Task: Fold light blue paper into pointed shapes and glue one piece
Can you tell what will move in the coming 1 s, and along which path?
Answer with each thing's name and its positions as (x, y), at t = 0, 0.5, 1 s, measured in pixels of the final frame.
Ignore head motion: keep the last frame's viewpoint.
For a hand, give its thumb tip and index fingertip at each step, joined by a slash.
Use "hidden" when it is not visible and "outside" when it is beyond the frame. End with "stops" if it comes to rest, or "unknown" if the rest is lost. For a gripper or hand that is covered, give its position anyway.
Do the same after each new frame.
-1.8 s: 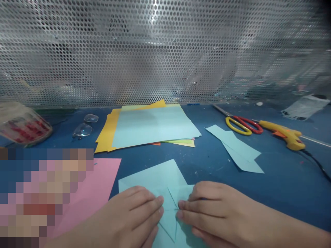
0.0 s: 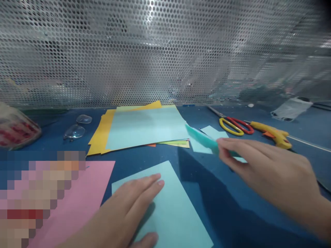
folded light blue paper plane: (211, 143) (221, 142) (221, 147)
left hand: (148, 225)/(161, 185) (148, 241)/(166, 204) (146, 238)/(166, 205)
right hand: (224, 147)/(223, 151) (224, 159)/(214, 157) (217, 153)/(223, 134)

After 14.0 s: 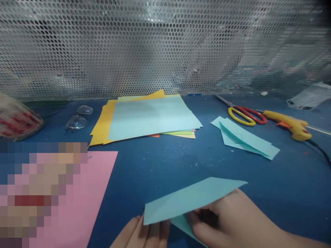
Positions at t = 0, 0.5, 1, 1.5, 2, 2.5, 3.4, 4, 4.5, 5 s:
light blue paper sheet: (189, 203) (188, 203) (192, 214) (192, 213) (188, 218) (187, 219) (184, 217) (185, 218) stops
right hand: (196, 213)/(199, 228) (195, 206)/(197, 220) (202, 184)/(202, 198) (192, 179)/(189, 181) (194, 185)/(176, 182) (190, 206)/(172, 198) (193, 207)/(170, 200) (195, 205)/(170, 200) (196, 203)/(169, 200) (195, 205)/(172, 201)

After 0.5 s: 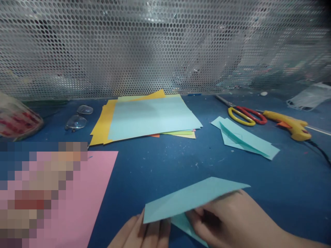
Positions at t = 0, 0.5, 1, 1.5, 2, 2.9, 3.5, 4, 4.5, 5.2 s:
light blue paper sheet: (189, 203) (193, 214) (193, 213) (189, 218) (187, 219) (184, 217) (185, 218) stops
right hand: (196, 206)/(198, 220) (202, 184)/(203, 198) (193, 179)/(190, 181) (194, 184)/(177, 182) (191, 206)/(173, 198) (194, 206)/(170, 200) (196, 204)/(171, 200) (196, 203)/(169, 200) (195, 205)/(172, 201) (201, 210)/(174, 202)

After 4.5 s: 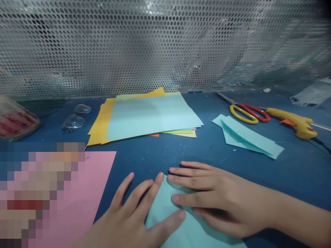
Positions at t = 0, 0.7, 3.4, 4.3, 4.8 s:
light blue paper sheet: (187, 220) (188, 221) (183, 183) stops
left hand: (155, 232)/(180, 212) (149, 217)/(187, 216) unknown
right hand: (196, 208)/(172, 204) (201, 213)/(174, 205) (191, 198)/(203, 214) (192, 195)/(203, 209) (193, 197)/(203, 210)

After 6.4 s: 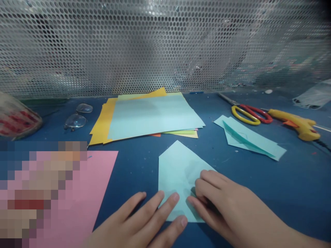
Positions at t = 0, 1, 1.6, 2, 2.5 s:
light blue paper sheet: (184, 185) (185, 185) (186, 186) (184, 186) (170, 186)
left hand: (163, 245)/(182, 222) (161, 240)/(172, 220) (158, 247)/(171, 213) (162, 224)/(161, 220) (157, 234)/(167, 227)
right hand: (193, 192)/(199, 205) (197, 207)/(177, 179) (217, 211)/(191, 181) (201, 207)/(200, 220) (210, 207)/(196, 208)

